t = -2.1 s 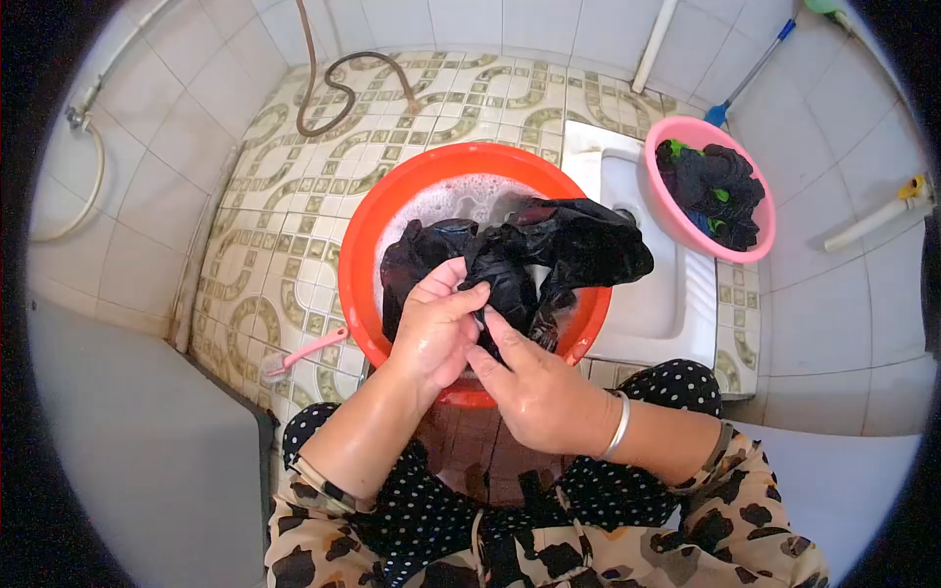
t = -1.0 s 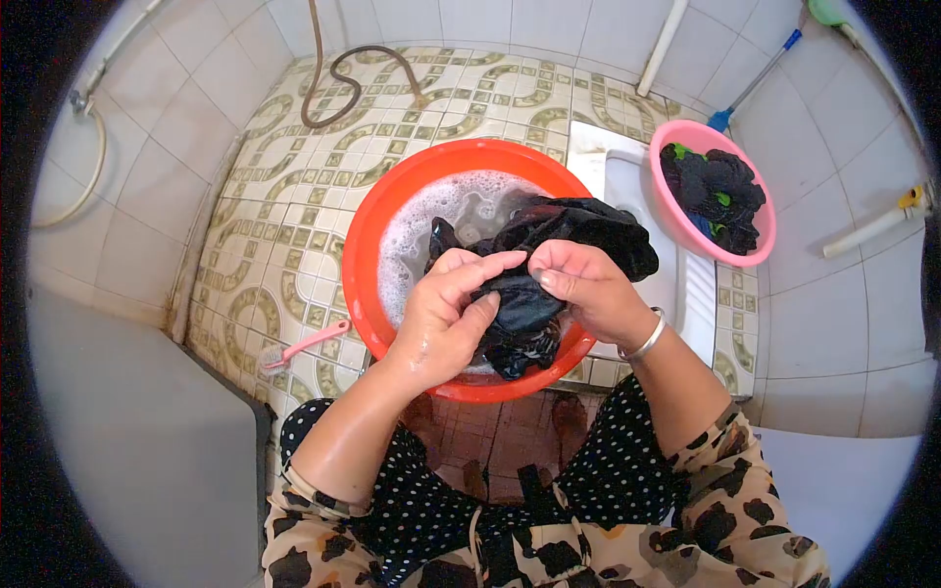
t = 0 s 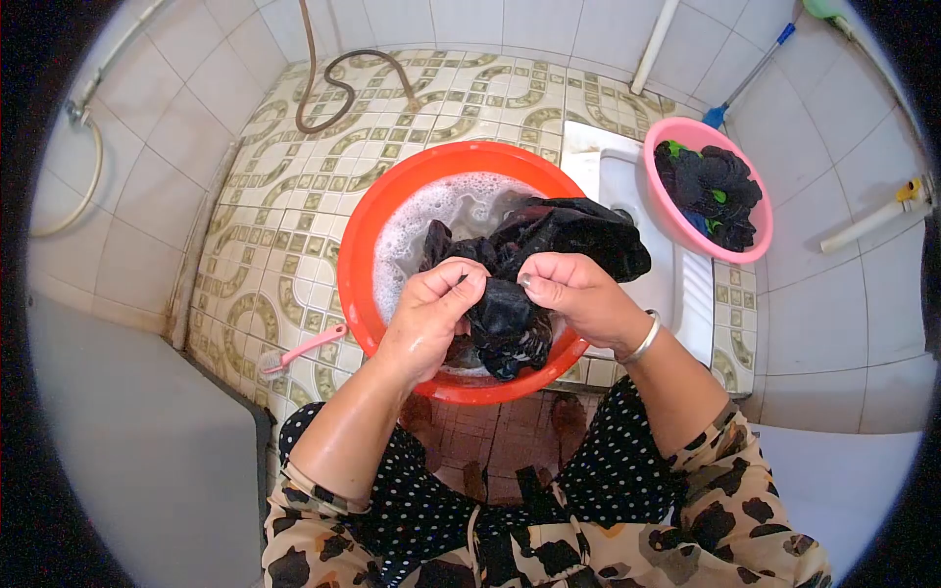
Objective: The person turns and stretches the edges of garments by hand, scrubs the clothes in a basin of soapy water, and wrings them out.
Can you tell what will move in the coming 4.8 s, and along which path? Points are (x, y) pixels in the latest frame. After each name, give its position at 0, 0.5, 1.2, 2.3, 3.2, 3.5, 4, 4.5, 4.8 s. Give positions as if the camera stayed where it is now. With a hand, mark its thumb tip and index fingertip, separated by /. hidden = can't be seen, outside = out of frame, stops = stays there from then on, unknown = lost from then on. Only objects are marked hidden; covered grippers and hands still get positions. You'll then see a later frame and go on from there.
left hand: (480, 273)/(489, 283) (476, 277)/(488, 286) (491, 290)/(494, 286) (485, 293)/(488, 284) (483, 307)/(492, 283) (490, 311)/(493, 292) (480, 291)/(493, 285) (491, 308)/(502, 304) (498, 333)/(508, 311)
right hand: (525, 285)/(519, 296) (526, 305)/(520, 304) (523, 310)/(511, 307) (530, 301)/(520, 278) (514, 296)/(513, 296) (514, 291)/(516, 301) (520, 283)/(526, 284) (516, 308)/(525, 301) (516, 308)/(528, 308)

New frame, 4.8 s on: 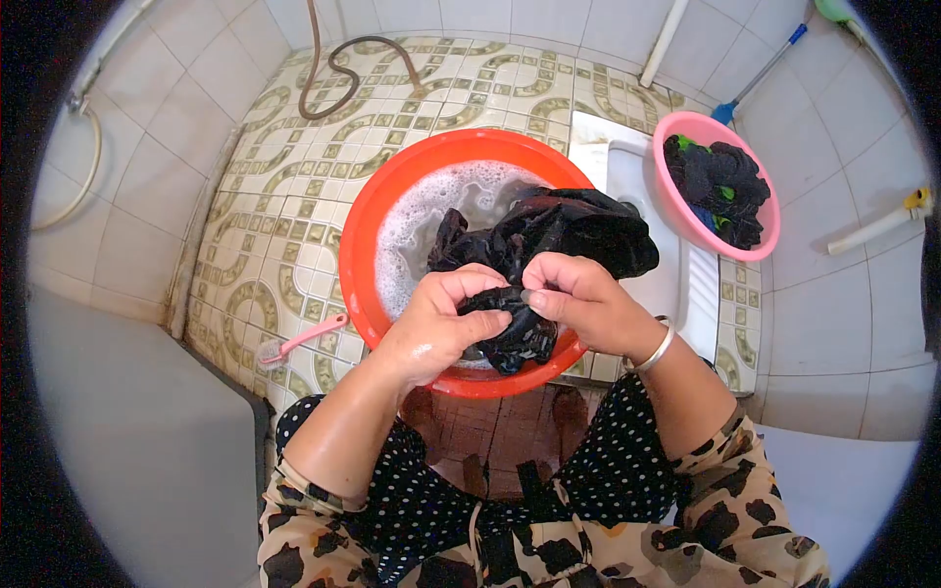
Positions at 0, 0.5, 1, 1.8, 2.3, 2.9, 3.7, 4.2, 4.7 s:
left hand: (508, 327)/(518, 303) (508, 310)/(516, 298) (490, 276)/(497, 273) (488, 278)/(494, 271) (481, 277)/(492, 272) (460, 262)/(475, 252) (467, 253)/(469, 250) (468, 257)/(466, 250) (500, 296)/(496, 283)
right hand: (528, 301)/(540, 301) (539, 288)/(536, 291) (547, 271)/(545, 274) (545, 284)/(546, 286) (546, 303)/(545, 292) (544, 300)/(539, 292) (529, 294)/(530, 289) (541, 298)/(540, 287) (543, 289)/(539, 284)

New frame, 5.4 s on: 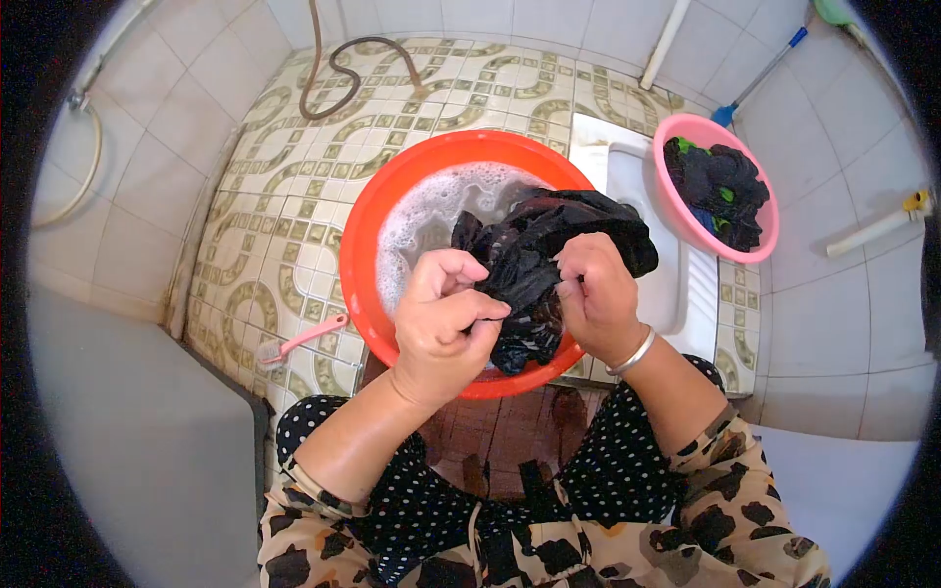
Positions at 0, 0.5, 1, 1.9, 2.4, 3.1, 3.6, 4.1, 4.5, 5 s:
left hand: (489, 311)/(501, 312) (471, 309)/(484, 307) (498, 295)/(494, 277) (469, 267)/(471, 241) (506, 308)/(534, 230) (505, 304)/(503, 294) (504, 287)/(504, 295) (516, 282)/(509, 297) (516, 289)/(509, 275) (525, 289)/(508, 289)
right hand: (557, 283)/(566, 272) (558, 280)/(569, 267) (547, 280)/(560, 270) (543, 269)/(537, 261) (530, 303)/(543, 266) (550, 301)/(553, 292) (549, 300)/(546, 307) (541, 305)/(527, 301) (540, 299)/(528, 303) (562, 244)/(530, 254)

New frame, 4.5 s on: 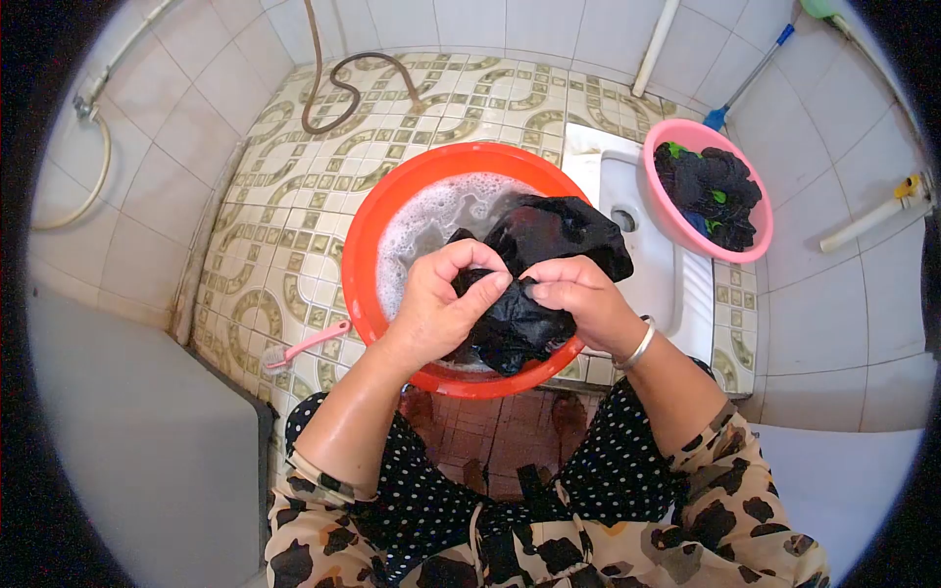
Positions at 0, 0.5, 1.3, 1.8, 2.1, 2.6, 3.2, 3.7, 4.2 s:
wet black garment: (518, 265) (523, 270) (509, 273) (478, 279) (449, 265) (470, 254) (484, 272) (488, 274) (465, 258)
left hand: (505, 285)/(499, 273) (514, 286)/(499, 288) (471, 287)/(462, 267) (373, 229)/(368, 222) (549, 313)/(528, 276) (527, 283)/(543, 265) (498, 282)/(500, 258) (491, 299)/(491, 278) (513, 326)/(516, 287)
right hand: (528, 294)/(517, 299) (547, 243)/(518, 253) (627, 212)/(624, 203) (593, 236)/(593, 235) (565, 231)/(561, 239) (575, 244)/(566, 247) (555, 265)/(559, 277) (543, 297)/(562, 300) (523, 292)/(511, 276)

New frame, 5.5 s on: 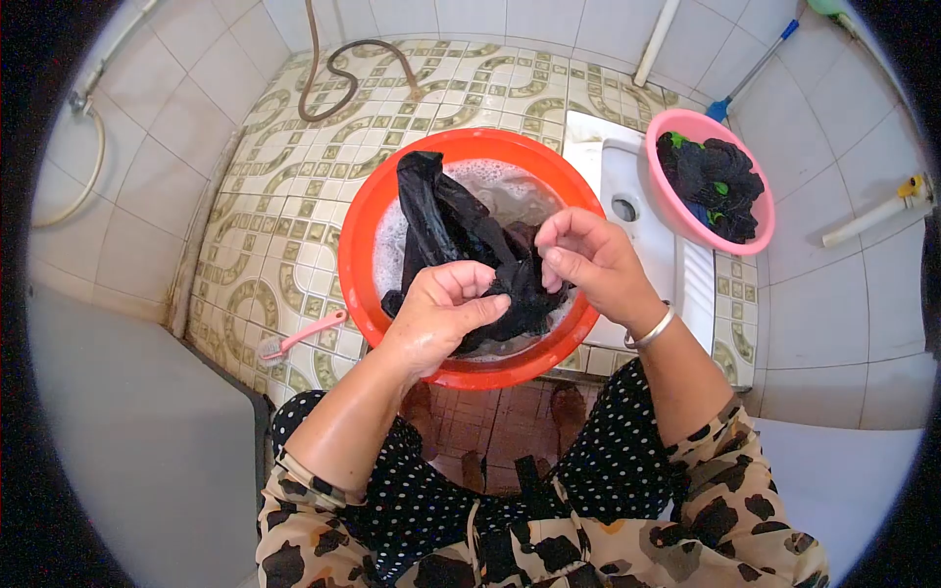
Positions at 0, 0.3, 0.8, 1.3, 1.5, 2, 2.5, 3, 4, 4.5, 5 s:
wet black garment: (470, 247) (485, 261) (482, 271) (451, 266) (466, 268) (467, 263) (461, 263) (458, 267) (436, 270) (440, 324) (445, 339)
left hand: (506, 308)/(511, 290) (480, 267)/(479, 265) (463, 246)/(468, 244) (388, 216)/(405, 212) (410, 219)/(430, 209) (416, 220)/(431, 201) (415, 230)/(416, 213) (386, 219)/(394, 211) (312, 260)/(324, 246) (322, 348)/(331, 324) (383, 374)/(391, 351)
right hand: (549, 255)/(544, 245) (536, 292)/(534, 282) (535, 263)/(540, 245) (541, 307)/(555, 286) (506, 375)/(513, 355) (543, 294)/(566, 279) (566, 308)/(577, 306) (578, 347)/(572, 312) (552, 224)/(548, 230) (608, 286)/(608, 279) (675, 289)/(693, 281)

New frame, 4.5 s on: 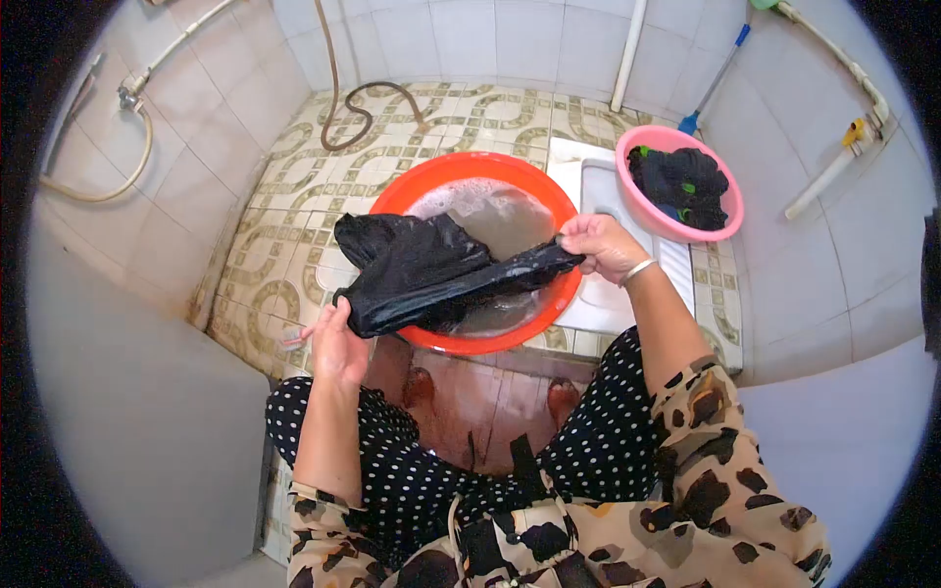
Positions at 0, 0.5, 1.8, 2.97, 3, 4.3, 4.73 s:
wet black garment: (434, 273) (438, 286) (456, 277) (454, 272) (453, 272) (465, 273) (474, 287)
left hand: (341, 296)/(350, 282) (387, 310)/(396, 295) (397, 291)/(390, 266) (439, 305)/(436, 273) (438, 305)/(435, 273) (425, 305)/(425, 295) (442, 301)/(441, 308)
right hand: (564, 243)/(565, 240) (625, 247)/(640, 240) (569, 303)/(551, 308) (587, 258)/(590, 226) (587, 257)/(591, 226) (623, 243)/(627, 217) (609, 278)/(606, 257)

